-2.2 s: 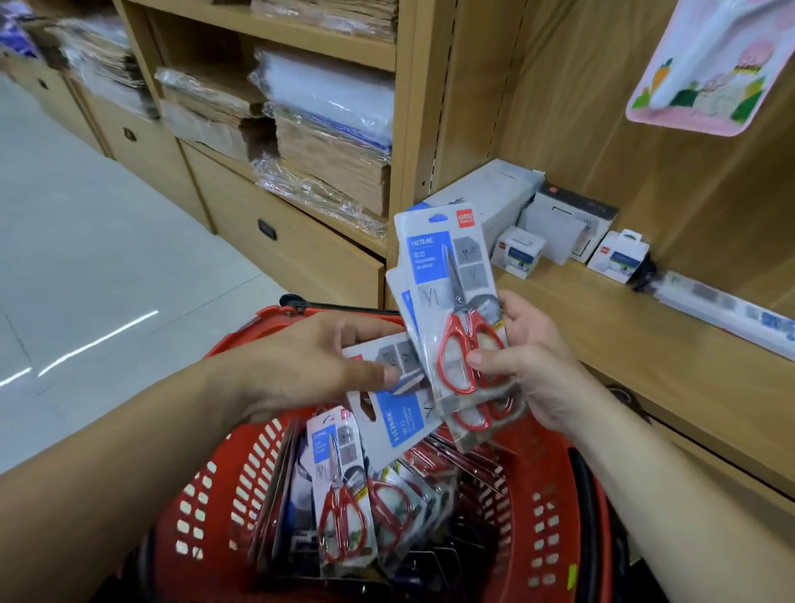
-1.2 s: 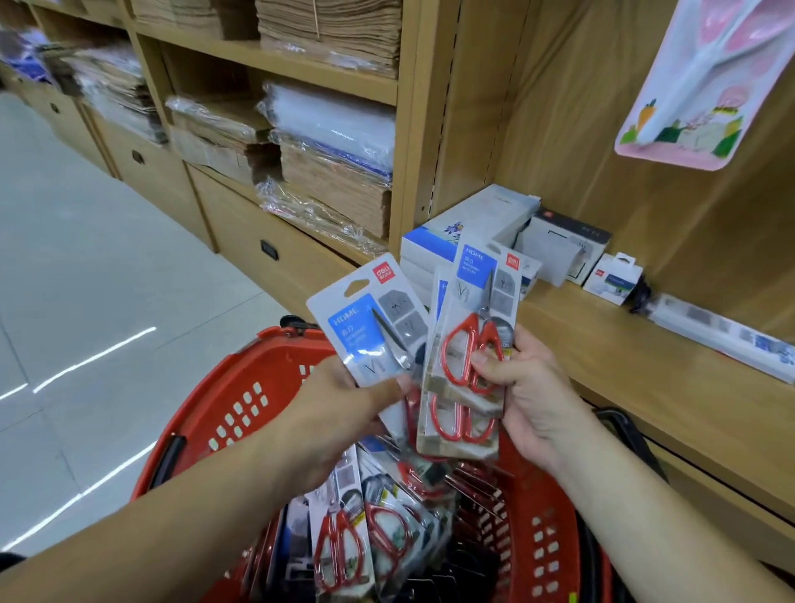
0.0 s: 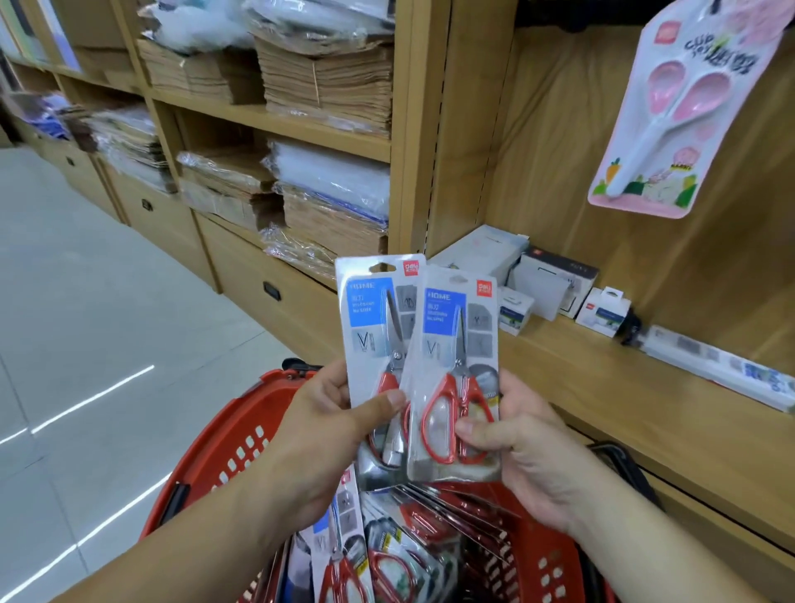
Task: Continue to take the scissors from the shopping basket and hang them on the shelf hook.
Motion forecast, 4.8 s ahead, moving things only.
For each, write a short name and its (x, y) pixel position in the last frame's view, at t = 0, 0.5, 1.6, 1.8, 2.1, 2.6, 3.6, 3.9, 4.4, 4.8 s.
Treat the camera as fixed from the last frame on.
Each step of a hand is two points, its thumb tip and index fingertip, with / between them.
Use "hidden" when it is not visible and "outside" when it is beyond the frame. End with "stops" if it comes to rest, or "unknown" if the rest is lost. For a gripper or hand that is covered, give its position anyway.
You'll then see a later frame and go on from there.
red-handled scissors pack: (380, 361) (543, 310) outside outside outside outside hidden hidden hidden hidden
red-handled scissors pack: (456, 375) (583, 337) outside outside outside outside outside outside outside outside
red-handled scissors pack: hidden hidden outside outside outside outside outside outside outside (565, 95)
left hand: (396, 397)/(399, 358) (573, 340)/(595, 309) outside outside outside outside outside outside (774, 290)/(774, 257) (503, 176)/(504, 150)
right hand: (454, 438)/(444, 375) (624, 323)/(615, 298) outside outside outside outside outside outside outside (591, 76)/(608, 39)

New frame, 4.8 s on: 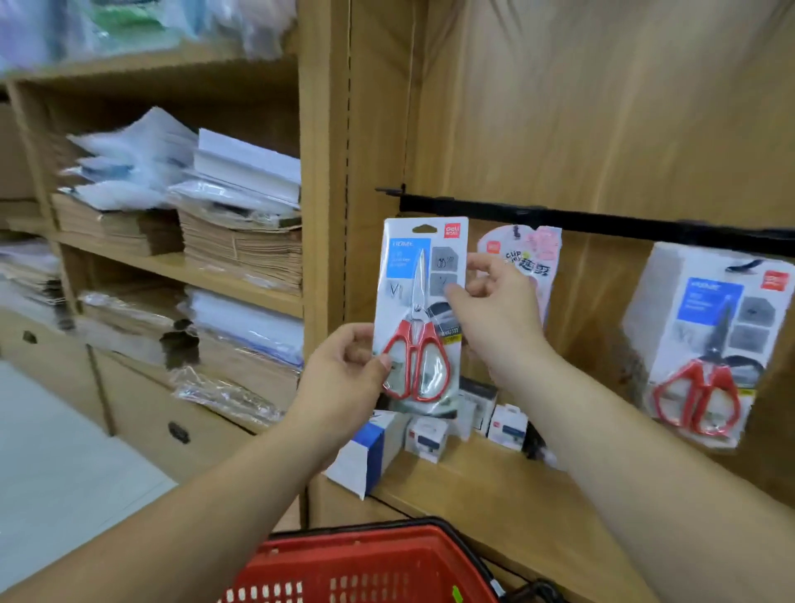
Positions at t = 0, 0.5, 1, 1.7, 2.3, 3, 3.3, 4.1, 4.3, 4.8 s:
red-handled scissors pack: (419, 316) (387, 276) (391, 283) (399, 311) stops
red shopping basket: (360, 569) (360, 569) (360, 569) (360, 569) outside outside outside stops
left hand: (390, 355)/(388, 335) (363, 305)/(363, 278) (365, 309)/(366, 282) (309, 520)/(304, 505) outside outside outside outside outside outside
right hand: (443, 284)/(449, 263) (415, 258)/(432, 215) (416, 266)/(428, 228) (358, 539)/(370, 513) (368, 537)/(391, 520) (393, 558)/(419, 541) outside outside outside outside

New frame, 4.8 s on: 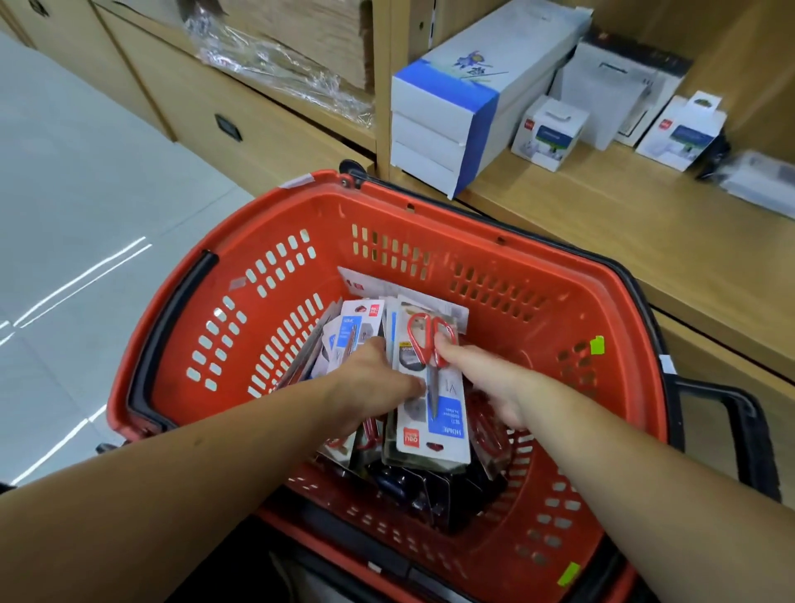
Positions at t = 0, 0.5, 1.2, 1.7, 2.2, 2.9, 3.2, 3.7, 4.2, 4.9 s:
red-handled scissors pack: (430, 385) (399, 338) (518, 253) (515, 175) (538, 209) (476, 84) (474, 234) (481, 265) outside hidden
red-handled scissors pack: hidden hidden (519, 318) (564, 256) (605, 254) (734, 184) (679, 212) (669, 163) hidden hidden
left hand: (422, 382)/(412, 357) (396, 329)/(396, 276) (513, 316)/(505, 181) (488, 222)/(504, 194) (498, 255)/(513, 223) outside/(349, 71) (436, 156)/(414, 137) (466, 8)/outside unknown
right hand: (422, 334)/(429, 355) (412, 275)/(414, 264) (521, 229)/(504, 211) (563, 235)/(560, 193) (573, 209)/(579, 181) (712, 174)/(762, 133) (660, 210)/(701, 157) (642, 168)/(684, 84) unknown

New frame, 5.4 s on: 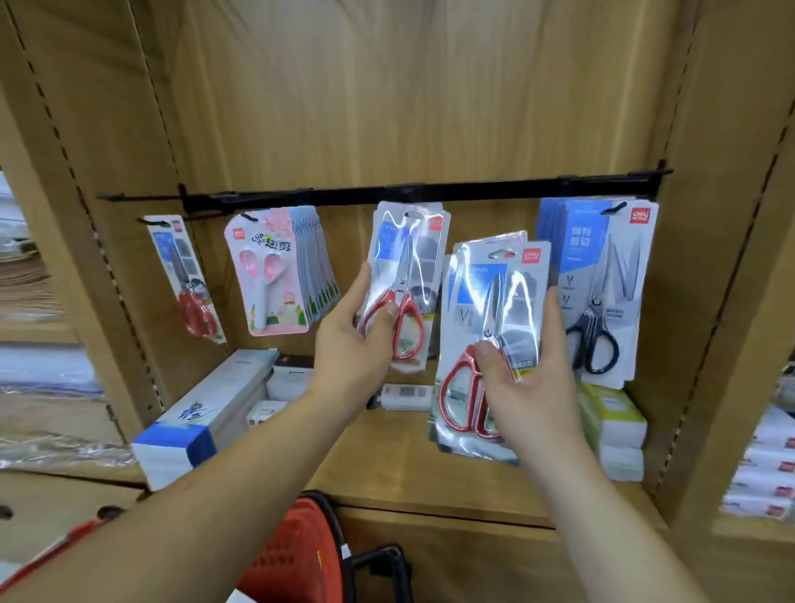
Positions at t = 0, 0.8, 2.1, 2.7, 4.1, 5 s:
red-handled scissors pack: (405, 288) (388, 273) stops
red-handled scissors pack: (492, 348) (436, 358) (109, 301) (132, 285) hidden hidden
red-handled scissors pack: hidden hidden (233, 302) (253, 300) (152, 334) (199, 284)
left hand: (392, 303)/(364, 264) (409, 358)/(413, 356) (110, 319)/(83, 300) (131, 310)/(92, 277) (92, 330)/(102, 307) (145, 294)/(142, 277)
right hand: (481, 341)/(557, 279) (431, 359)/(474, 302) (212, 277)/(209, 282) (235, 273)/(232, 264) (234, 272)/(232, 274) (228, 261)/(220, 269)

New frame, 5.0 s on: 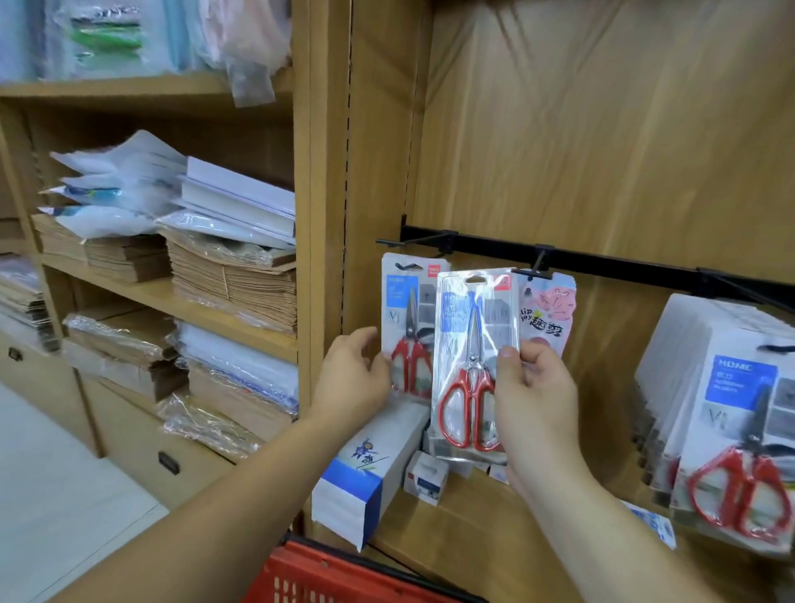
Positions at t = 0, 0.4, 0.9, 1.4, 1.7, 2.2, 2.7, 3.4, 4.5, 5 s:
red-handled scissors pack: (475, 367) (576, 400) outside outside (790, 439) (786, 450) stops
left hand: (390, 347)/(384, 324) (505, 427)/(508, 397) (695, 483)/(708, 397) (705, 469)/(707, 391) (685, 455)/(686, 386) (568, 586)/(579, 539) outside outside outside outside
right hand: (507, 346)/(494, 353) (587, 375)/(577, 376) outside outside (747, 436)/(772, 390) (724, 546)/(768, 514) outside outside outside outside

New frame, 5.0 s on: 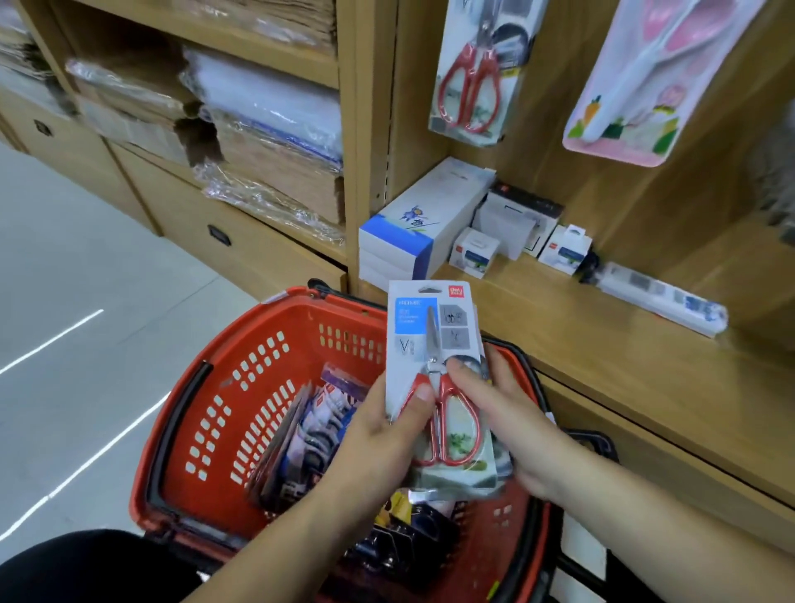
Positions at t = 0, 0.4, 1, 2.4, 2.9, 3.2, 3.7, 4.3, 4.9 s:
red-handled scissors pack: (435, 379) (466, 365) (773, 357) outside outside outside outside outside outside
stack of red-handled scissors packs: (470, 416) (517, 384) outside outside outside outside outside outside (626, 88)
left hand: (430, 380)/(436, 353) (444, 365)/(462, 344) (700, 329)/(707, 300) outside outside outside outside outside (445, 52)/outside
right hand: (445, 361)/(457, 330) (516, 335)/(515, 316) outside outside outside outside outside outside (597, 64)/outside

